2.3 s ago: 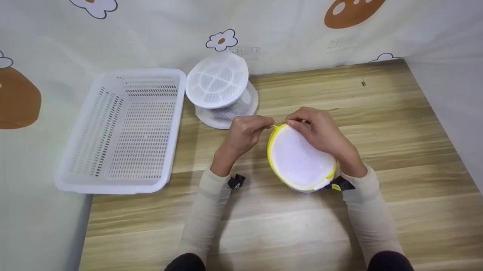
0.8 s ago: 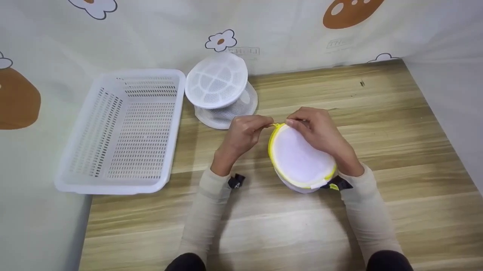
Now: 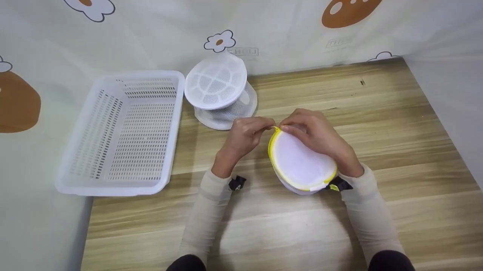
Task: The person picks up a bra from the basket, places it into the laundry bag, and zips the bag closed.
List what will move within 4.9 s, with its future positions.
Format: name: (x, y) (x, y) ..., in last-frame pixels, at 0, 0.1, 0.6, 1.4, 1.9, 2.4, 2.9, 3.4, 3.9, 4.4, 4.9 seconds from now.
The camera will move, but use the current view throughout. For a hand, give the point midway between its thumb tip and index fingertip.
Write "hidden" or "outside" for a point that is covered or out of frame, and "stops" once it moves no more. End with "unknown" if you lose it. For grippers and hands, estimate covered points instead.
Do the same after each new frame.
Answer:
right hand: (278, 129) (279, 129) (283, 125) (279, 127) (284, 126) (287, 121) (284, 123) (284, 125) (288, 120) (285, 121) (281, 126)

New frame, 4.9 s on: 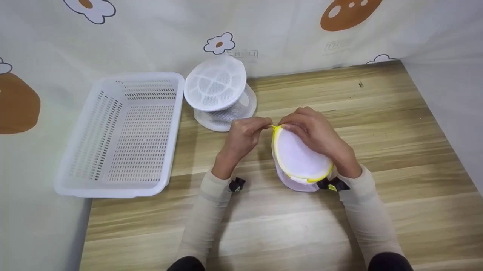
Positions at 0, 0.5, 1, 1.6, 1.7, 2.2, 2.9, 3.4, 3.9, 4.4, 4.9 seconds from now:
right hand: (280, 128) (285, 124) (287, 123) (284, 126) (285, 125) (289, 121) (283, 128) (287, 124) stops

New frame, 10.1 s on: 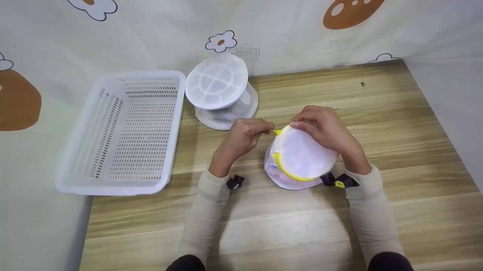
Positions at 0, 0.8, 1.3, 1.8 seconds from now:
mesh laundry bag with yellow zipper: (303, 155) (303, 154) (299, 150) (298, 129)
left hand: (270, 131) (269, 136) (266, 126) (255, 115)
right hand: (289, 127) (291, 127) (294, 121) (312, 101)

